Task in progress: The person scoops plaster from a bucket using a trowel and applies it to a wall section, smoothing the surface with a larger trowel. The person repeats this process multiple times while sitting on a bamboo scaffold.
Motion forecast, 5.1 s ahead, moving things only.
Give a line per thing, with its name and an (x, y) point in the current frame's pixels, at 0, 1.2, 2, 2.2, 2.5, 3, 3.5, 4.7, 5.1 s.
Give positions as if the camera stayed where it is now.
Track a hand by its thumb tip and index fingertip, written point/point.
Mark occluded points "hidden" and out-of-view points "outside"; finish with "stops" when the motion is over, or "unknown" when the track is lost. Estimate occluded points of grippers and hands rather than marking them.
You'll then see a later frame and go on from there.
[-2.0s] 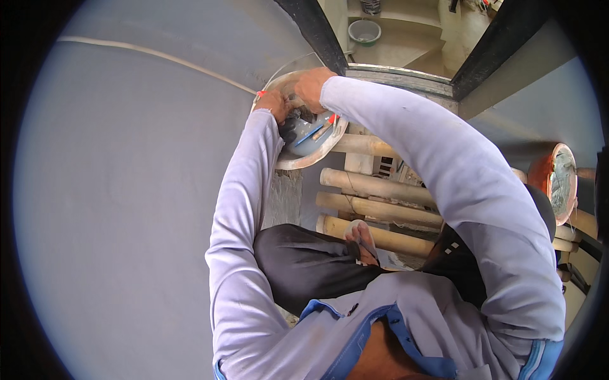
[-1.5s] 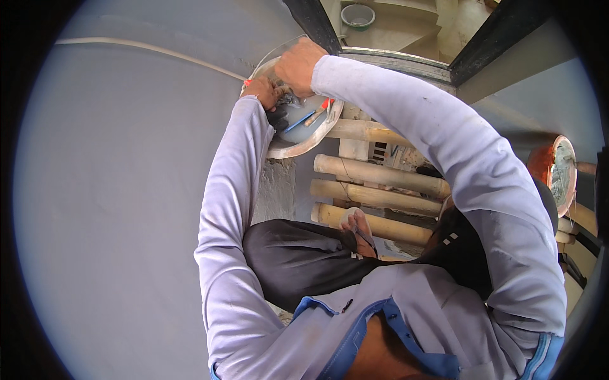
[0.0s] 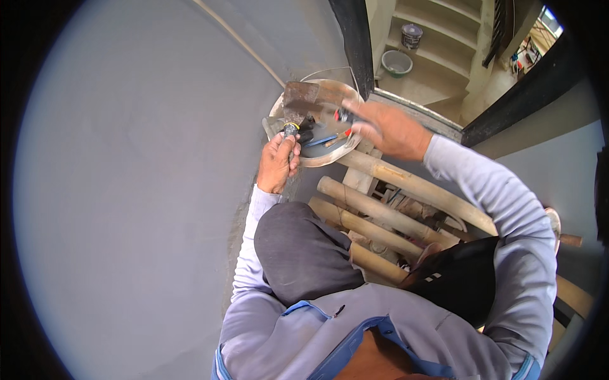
wide putty knife with yellow-black handle: (295, 116) (354, 151) (396, 197) stops
narrow putty knife with red-black handle: (348, 116) (427, 70) (409, 186) (406, 193) (402, 192) (402, 195) (403, 189) (412, 192) (411, 189)
left hand: (292, 136)/(298, 139) (336, 169)/(340, 174) (390, 212)/(394, 216) (392, 210)/(393, 215) (391, 212)/(391, 217) (392, 216)/(391, 218) (390, 214)/(388, 217) (383, 214)/(383, 215) (389, 220)/(386, 221)
right hand: (359, 124)/(348, 102) (433, 82)/(426, 62) (416, 206)/(413, 192) (413, 208)/(408, 194) (409, 207)/(406, 196) (409, 211)/(406, 198) (409, 203)/(404, 191) (419, 204)/(414, 192) (418, 207)/(415, 196)

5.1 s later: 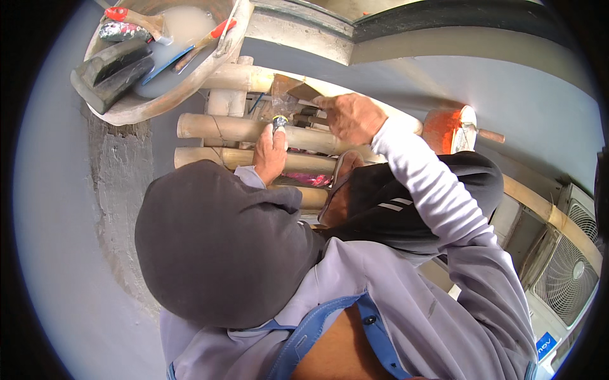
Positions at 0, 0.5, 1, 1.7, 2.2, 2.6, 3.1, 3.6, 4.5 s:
wide putty knife with yellow-black handle: (281, 111) (292, 114) (296, 115) (290, 114) stops
narrow putty knife with red-black handle: (317, 98) (320, 100) (323, 109) (326, 103) (319, 93) (314, 105) (311, 104) (304, 102) (308, 105)
left hand: (282, 140)/(278, 141) (300, 133)/(299, 136) (304, 133)/(304, 137) (297, 133)/(297, 136) (293, 131)/(293, 134) (288, 129)/(289, 138) (294, 132)/(293, 136) (302, 129)/(303, 133) (295, 126)/(295, 135)
right hand: (333, 119)/(322, 105) (334, 117)/(324, 102) (336, 128)/(324, 110) (337, 124)/(328, 109) (333, 115)/(321, 98) (327, 123)/(318, 105) (323, 124)/(311, 104) (317, 123)/(308, 104) (324, 126)/(312, 107)

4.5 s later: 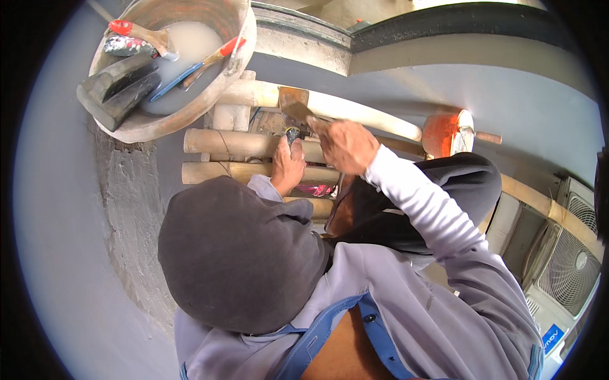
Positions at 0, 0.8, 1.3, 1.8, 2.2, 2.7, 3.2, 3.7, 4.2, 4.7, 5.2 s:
wide putty knife with yellow-black handle: (292, 123) (291, 115) (289, 116) (274, 105) (274, 104) (267, 105) (276, 103) (273, 105) (274, 104) (267, 105) (270, 108)
narrow putty knife with red-black handle: (310, 119) (304, 101) (310, 117) (320, 96) (320, 87) (304, 96) (319, 95) (312, 94) (322, 87) (304, 90) (313, 86)
left hand: (298, 139)/(298, 148) (293, 133)/(291, 137) (289, 132)/(286, 138) (262, 115)/(250, 129) (260, 113)/(245, 124) (258, 112)/(240, 125) (263, 110)/(244, 123) (261, 110)/(242, 121) (263, 112)/(240, 123) (259, 111)/(240, 120) (255, 112)/(235, 121)
right hand: (327, 139)/(314, 120) (323, 127)/(313, 110) (330, 139)/(317, 123) (345, 105)/(322, 99) (346, 86)/(320, 89) (338, 97)/(310, 98) (351, 96)/(323, 99) (342, 100)/(318, 99) (350, 92)/(326, 93) (340, 96)/(311, 95) (347, 91)/(321, 93)

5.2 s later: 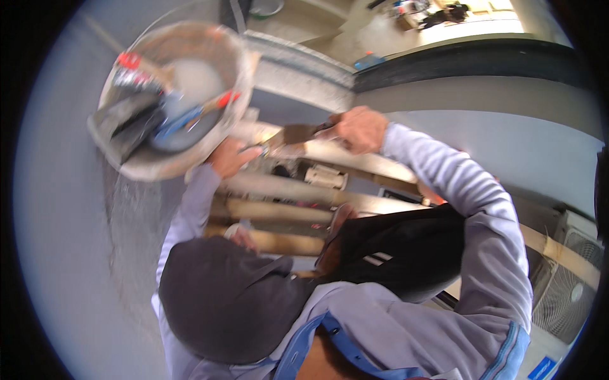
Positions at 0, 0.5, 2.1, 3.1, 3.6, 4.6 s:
wide putty knife with yellow-black handle: (272, 147) (277, 144) (271, 150) (271, 149) (281, 150) (181, 85)
narrow putty knife with red-black handle: (313, 131) (319, 135) (304, 136) (302, 146) (325, 125) (215, 73)
left hand: (258, 151)/(239, 156) (265, 151)/(245, 158) (260, 155)/(242, 163) (262, 152)/(246, 163) (269, 156)/(251, 168) (173, 80)/(160, 83)
right hand: (345, 139)/(321, 138) (349, 145)/(324, 144) (332, 151)/(307, 147) (339, 152)/(308, 148) (359, 123)/(334, 121) (228, 48)/(231, 48)

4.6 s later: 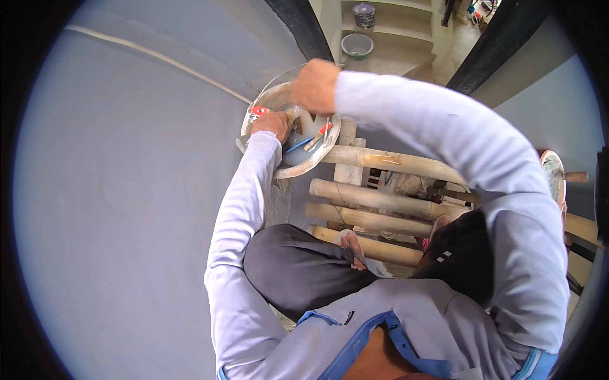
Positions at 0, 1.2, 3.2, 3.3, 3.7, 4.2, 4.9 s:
wide putty knife with yellow-black handle: (295, 123) (292, 122) (285, 151) stops
narrow putty knife with red-black handle: (310, 114) (304, 126) (321, 122) stops
left hand: (289, 121)/(281, 123) (286, 118)/(279, 116) outside outside outside (274, 17)/(277, 10) (407, 49)/(409, 30)
right hand: (314, 98)/(317, 97) (303, 113)/(308, 114) (449, 128)/(454, 131) (448, 100)/(450, 101) (445, 89)/(444, 81) (429, 54)/(431, 34) (434, 19)/(398, 5)

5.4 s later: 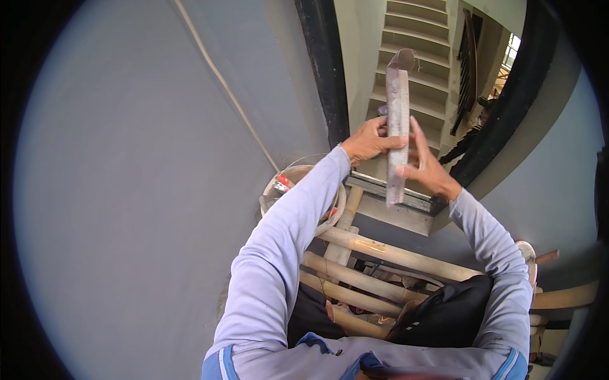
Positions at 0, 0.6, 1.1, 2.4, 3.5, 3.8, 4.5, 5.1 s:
wide putty knife with yellow-black handle: (303, 213) (303, 213) (303, 213) (303, 213) (303, 211) (301, 199) (288, 191) (301, 215)
narrow putty knife with red-black handle: (331, 202) (331, 202) (331, 202) (314, 191) (312, 184) stops
long sanding block with maroon sandpaper: (398, 131) (385, 145) (390, 157) (473, 214) (468, 231) (477, 234) (468, 228) (469, 228)
left hand: (405, 141)/(403, 125) (350, 57)/(372, 72) (369, 68)/(376, 78) (306, 195)/(309, 182) (289, 220)/(287, 212) (262, 197)/(262, 195) (242, 200)/(249, 200) (259, 243)/(265, 228)
right hand: (398, 169)/(411, 119) (392, 183)/(402, 128) (391, 187)/(398, 129) (487, 247)/(467, 222) (490, 254)/(462, 237) (496, 258)/(472, 237) (487, 254)/(465, 235) (484, 252)/(482, 222)

